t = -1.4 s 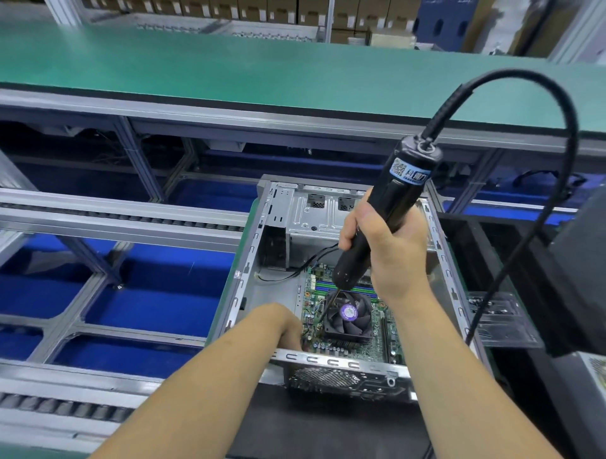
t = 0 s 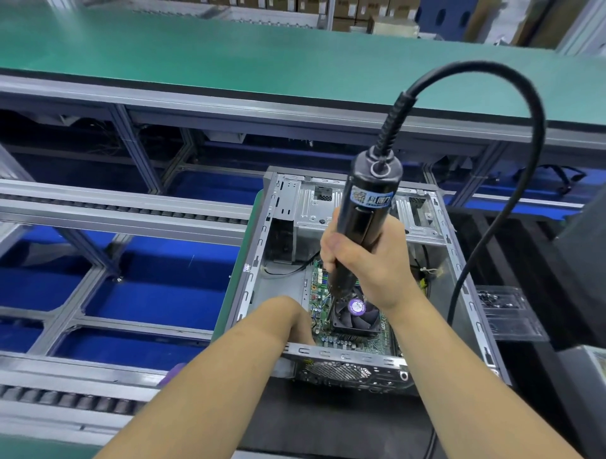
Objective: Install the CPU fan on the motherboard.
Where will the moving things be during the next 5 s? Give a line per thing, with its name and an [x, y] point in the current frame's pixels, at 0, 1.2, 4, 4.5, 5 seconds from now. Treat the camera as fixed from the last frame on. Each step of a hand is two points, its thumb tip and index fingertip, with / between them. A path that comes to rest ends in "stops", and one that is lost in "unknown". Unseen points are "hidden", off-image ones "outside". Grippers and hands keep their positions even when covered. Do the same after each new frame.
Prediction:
black electric screwdriver: [362, 222] [489, 202] [445, 192] [478, 277] [490, 374]
left hand: [319, 355]/[290, 345] [358, 341]/[353, 292] [428, 235]/[414, 226] [461, 300]/[452, 284] [478, 404]/[463, 373]
right hand: [324, 234]/[333, 247] [473, 175]/[472, 199] [459, 182]/[439, 224] [465, 257]/[474, 272] [491, 426]/[489, 390]

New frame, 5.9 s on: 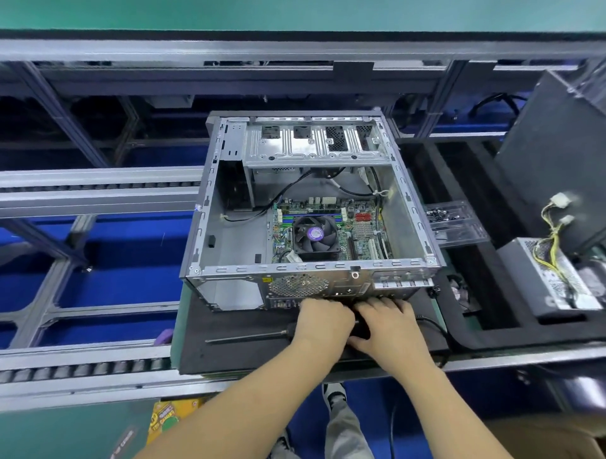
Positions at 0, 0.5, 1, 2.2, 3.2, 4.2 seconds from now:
black electric screwdriver: [356, 327] [367, 322] [337, 329] stops
left hand: [330, 331]/[337, 319] [348, 317]/[343, 320] [269, 217]/[273, 223] [274, 207]/[281, 194] [276, 222]/[278, 226] [265, 210]/[272, 206]
right hand: [344, 339]/[353, 313] [354, 333]/[362, 330] [310, 236]/[312, 196] [266, 222]/[273, 227] [274, 215]/[281, 216] [269, 208]/[270, 210]

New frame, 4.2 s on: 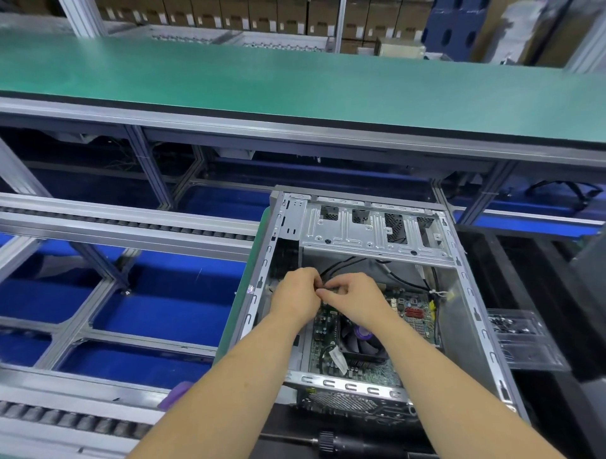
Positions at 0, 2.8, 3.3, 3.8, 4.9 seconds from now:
left hand: [313, 291]/[320, 288] [296, 346]/[293, 348] unknown
right hand: [318, 291]/[319, 295] [331, 310]/[331, 312] [328, 312]/[324, 313] [326, 313]/[322, 315] [325, 313]/[321, 306]

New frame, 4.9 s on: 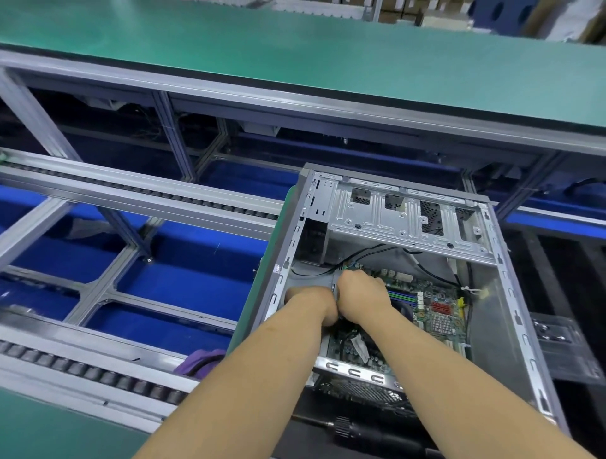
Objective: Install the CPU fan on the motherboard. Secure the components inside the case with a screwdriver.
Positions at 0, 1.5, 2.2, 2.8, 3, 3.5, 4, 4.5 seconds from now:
black electric screwdriver: [386, 439] [389, 447] outside outside outside outside outside outside
left hand: [322, 314]/[323, 316] outside/[390, 417] outside outside outside outside outside outside
right hand: [348, 299]/[344, 293] [389, 458]/[395, 431] outside outside outside outside outside outside

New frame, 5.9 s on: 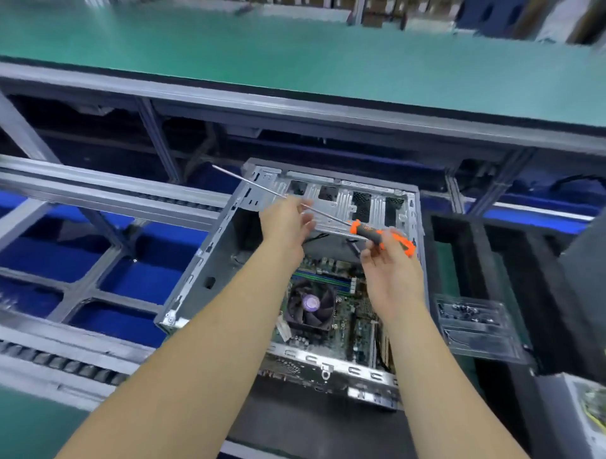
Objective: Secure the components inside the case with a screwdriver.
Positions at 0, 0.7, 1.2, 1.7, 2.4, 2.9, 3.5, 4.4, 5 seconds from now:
orange-handled screwdriver: [360, 229] [460, 239] [471, 267] [500, 301] [503, 241] [427, 216] [411, 218] [327, 217] [307, 202]
clump of black screws: [435, 406] [435, 406] [435, 406] hidden hidden hidden [301, 204] stops
left hand: [306, 210]/[309, 206] [399, 243]/[417, 244] [458, 311]/[459, 302] [437, 409]/[438, 392] [484, 328]/[480, 334] [315, 220]/[315, 223] [307, 208]/[300, 209] [301, 196]/[306, 197] [297, 202]/[300, 202]
right hand: [378, 235]/[382, 230] [476, 229]/[470, 240] [479, 256]/[468, 266] [514, 292]/[509, 299] [519, 235]/[506, 239] [440, 205]/[444, 209] [425, 205]/[423, 211] [332, 207]/[342, 205] [298, 207]/[308, 197]

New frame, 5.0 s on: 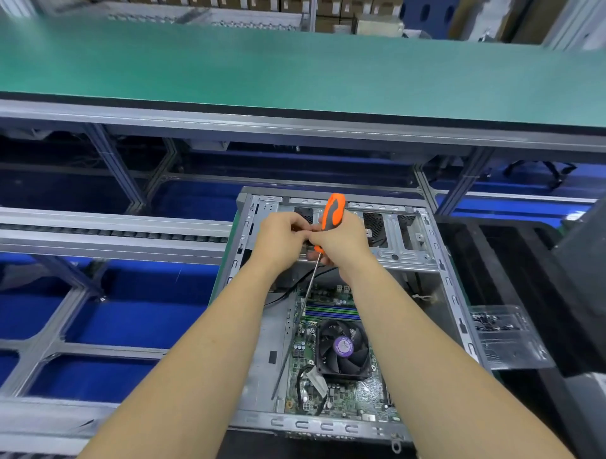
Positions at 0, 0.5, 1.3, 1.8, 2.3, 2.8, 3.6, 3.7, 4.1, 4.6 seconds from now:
orange-handled screwdriver: [324, 237] [343, 238] [470, 240] [472, 249] [470, 245] [462, 244] [420, 139] [408, 118] [352, 63] [339, 80]
left hand: [308, 234]/[310, 233] [294, 240]/[298, 235] [295, 297]/[296, 295] [293, 307]/[297, 302] [294, 304]/[298, 297] [289, 297]/[293, 292] [301, 282]/[307, 277] [301, 276]/[308, 272] [301, 240]/[301, 241] [296, 240]/[300, 240]
right hand: [310, 239]/[321, 228] [332, 222]/[335, 229] [478, 218]/[474, 228] [483, 225]/[479, 234] [481, 223]/[478, 231] [466, 228]/[470, 230] [410, 115]/[493, 17] [398, 91]/outside [332, 37]/outside [317, 57]/outside

